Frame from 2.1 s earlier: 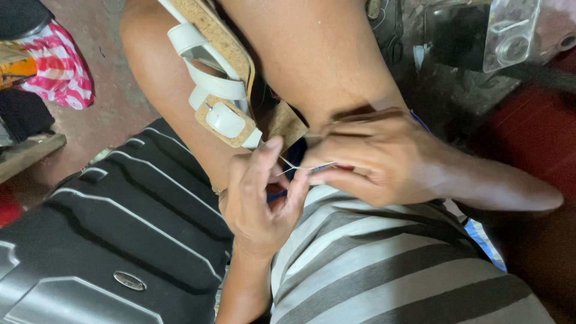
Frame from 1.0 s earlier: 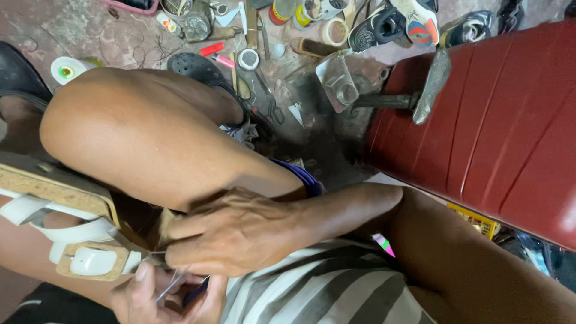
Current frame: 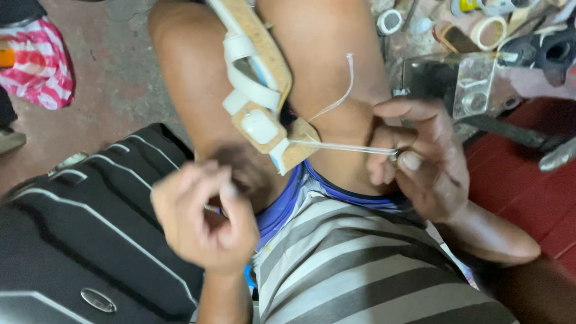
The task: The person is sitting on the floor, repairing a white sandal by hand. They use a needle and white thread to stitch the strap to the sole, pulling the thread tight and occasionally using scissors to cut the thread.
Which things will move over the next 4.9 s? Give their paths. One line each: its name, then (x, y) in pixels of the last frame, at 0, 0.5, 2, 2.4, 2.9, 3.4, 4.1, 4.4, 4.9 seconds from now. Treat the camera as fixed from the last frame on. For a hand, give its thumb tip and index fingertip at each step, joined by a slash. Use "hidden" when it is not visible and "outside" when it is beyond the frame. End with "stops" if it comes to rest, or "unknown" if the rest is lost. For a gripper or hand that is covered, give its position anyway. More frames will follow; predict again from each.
white cork-heeled sandal: (259, 86) (253, 99) (253, 98) (256, 92) stops
wooden-handled stitching awl: (394, 155) (347, 165) (332, 166) (340, 118) (290, 124) (406, 85) (396, 96) (391, 102) (381, 112)
piece of white thread: (337, 146) (326, 129) (296, 141) (301, 144) (299, 145) (326, 129) (291, 150) (300, 149) (321, 147)
left hand: (225, 180)/(221, 173) (265, 146)/(253, 145) (262, 160)/(247, 147) (257, 158)/(246, 157) (253, 160)/(242, 159) (215, 179)/(218, 184) (243, 162)/(232, 152) (244, 165)/(231, 166) (214, 167)/(216, 167)
right hand: (403, 152)/(386, 107) (316, 177)/(332, 116) (301, 193)/(315, 103) (342, 126)/(333, 105) (301, 124)/(296, 111) (389, 107)/(395, 71) (321, 151)/(306, 127) (340, 151)/(339, 137) (378, 130)/(381, 147)

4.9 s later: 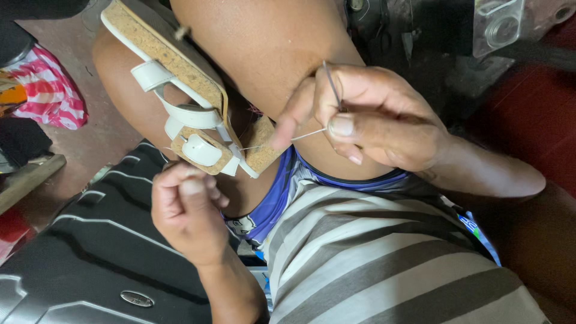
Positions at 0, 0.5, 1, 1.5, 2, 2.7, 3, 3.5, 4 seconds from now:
white cork-heeled sandal: (191, 97) (198, 97) (193, 98) (185, 95) (168, 106) (186, 90) (197, 73) (187, 89) (187, 103)
wooden-handled stitching awl: (335, 95) (306, 93) (293, 122) (364, 55) hidden hidden hidden hidden hidden
large black scissors: hidden hidden hidden hidden hidden (379, 19) (384, 16) (421, 14) (355, 189)
piece of white thread: (288, 140) (268, 143) (263, 153) (275, 124) (276, 119) (291, 105) (314, 86) (315, 87) (181, 129)
left hand: (190, 175)/(196, 173) (229, 149)/(214, 135) (222, 147)/(208, 134) (215, 149)/(201, 162) (195, 161)/(180, 172) (212, 157)/(190, 164) (252, 143)/(205, 144) (249, 151)/(206, 142) (251, 159)/(213, 154)
right hand: (333, 117)/(343, 135) (295, 123)/(311, 139) (279, 145)/(299, 147) (372, 17)/(343, 54) (363, 35)/(351, 30) (359, 26)/(376, 13) (366, 34)/(375, 42) (426, 63)/(434, 69) (404, 250)/(410, 231)

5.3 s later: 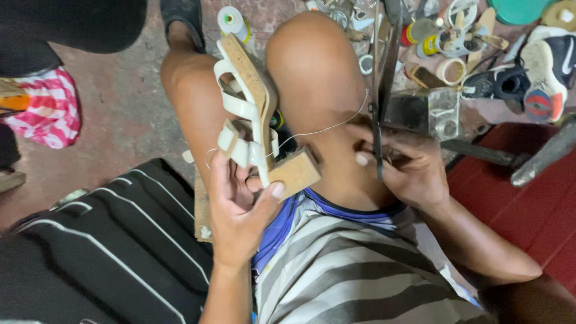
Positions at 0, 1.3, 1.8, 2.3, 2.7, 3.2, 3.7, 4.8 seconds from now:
white cork-heeled sandal: (256, 121) (275, 108) (269, 115) (258, 110) (258, 110) (258, 110) (258, 110) (197, 153)
large black scissors: (378, 99) (324, 85) (294, 110) (314, 115) (369, 122) (333, 123) (341, 124) (363, 127)
piece of white thread: (320, 131) (321, 148) (304, 163) (273, 156) (260, 164) (260, 161) (240, 177) hidden
left hand: (282, 187)/(244, 134) (278, 173)/(278, 130) (243, 192)/(229, 180) (259, 173)/(253, 171) (248, 173)/(246, 167) (251, 165)/(249, 165) (221, 177)/(225, 177) (216, 193)/(196, 178)
right hand: (359, 160)/(356, 134) (332, 150)/(330, 148) (319, 160)/(322, 156) (355, 137)/(355, 117) (431, 121)/(423, 101) (411, 104)/(366, 96) (418, 106)/(391, 97) (358, 134)/(368, 130)

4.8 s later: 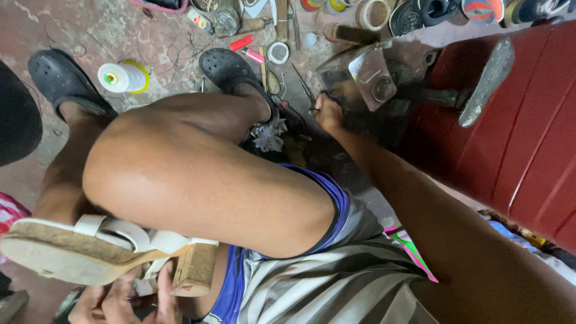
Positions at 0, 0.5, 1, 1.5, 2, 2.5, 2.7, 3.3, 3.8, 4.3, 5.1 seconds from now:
white cork-heeled sandal: (108, 257) (104, 273) (126, 252) (146, 240) (138, 251) (141, 235) (157, 231) (169, 230) (200, 220) (199, 231) (195, 230)
wooden-handled stitching awl: hidden hidden hidden (334, 107) (221, 241) (229, 213) (240, 211) (260, 227) (231, 230) (227, 227) (226, 228)
left hand: (163, 265)/(128, 270) (98, 289)/(73, 280) (127, 281)/(107, 278) (140, 269)/(139, 271) (142, 297)/(116, 293) (132, 294)/(113, 288) (146, 275)/(130, 264) (166, 245)/(170, 244) (196, 243)/(197, 242) (203, 240)/(199, 239) (206, 249)/(198, 238)
right hand: (308, 104)/(315, 97) (293, 126)/(294, 126) (306, 126)/(307, 121) (328, 97)/(324, 100) (202, 262)/(214, 245) (215, 237)/(209, 219) (225, 237)/(232, 221) (248, 250)/(247, 230) (247, 227)/(230, 221) (247, 224)/(228, 219) (249, 224)/(219, 220)

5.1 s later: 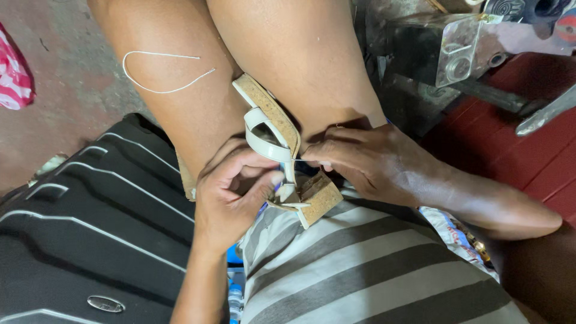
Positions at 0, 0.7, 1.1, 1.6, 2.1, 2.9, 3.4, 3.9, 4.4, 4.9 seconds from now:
white cork-heeled sandal: (281, 151) (281, 159) (279, 154) (284, 154) (283, 152) (283, 143) (290, 150) (382, 136) (441, 149) (480, 130)
left hand: (279, 174)/(275, 161) (288, 189)/(268, 160) (288, 186)/(266, 157) (288, 194)/(270, 155) (288, 190)/(271, 155) (290, 183)/(274, 148) (294, 189)/(274, 158) (108, 172)/(80, 174) (85, 133)/(91, 139) (242, 32)/(240, 31)
right hand: (328, 165)/(305, 150) (319, 165)/(303, 155) (317, 163)/(305, 157) (317, 167)/(303, 160) (311, 167)/(304, 162) (312, 165)/(312, 158) (316, 164)/(320, 159) (422, 147)/(422, 141) (489, 155)/(481, 151) (506, 127)/(498, 130)

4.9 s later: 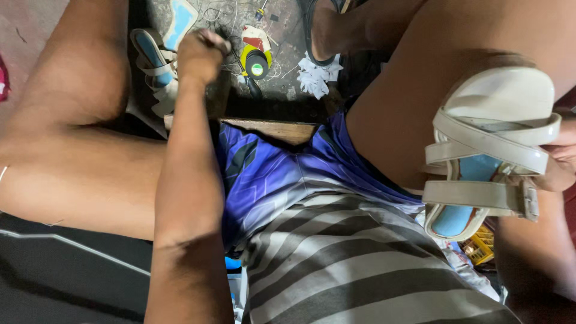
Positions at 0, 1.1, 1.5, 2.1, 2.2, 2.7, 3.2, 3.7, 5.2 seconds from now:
white cork-heeled sandal: (489, 148) (484, 192) (483, 193) (477, 148) (459, 136) (382, 166) (300, 219) (278, 220) (269, 218)
wooden-handled stitching awl: hidden hidden hidden hidden hidden hidden hidden (350, 226) (355, 194)
piece of white thread: hidden hidden hidden hidden (233, 42) (106, 120) (230, 269) (263, 234) (308, 218)
left hand: (225, 46)/(224, 45) (229, 75)/(224, 62) (235, 83)/(225, 68) (217, 37)/(217, 41) (196, 37)/(196, 40) (89, 151)/(81, 165) (207, 281)/(214, 269) (256, 240)/(259, 224) (262, 245)/(263, 231)
right hand: (518, 147)/(509, 148) (501, 126)/(492, 130) (501, 124)/(492, 128) (504, 138)/(494, 141) (507, 136)/(498, 137) (452, 161)/(448, 158) (345, 224)/(344, 220) (322, 233)/(312, 224) (348, 212)/(392, 187)

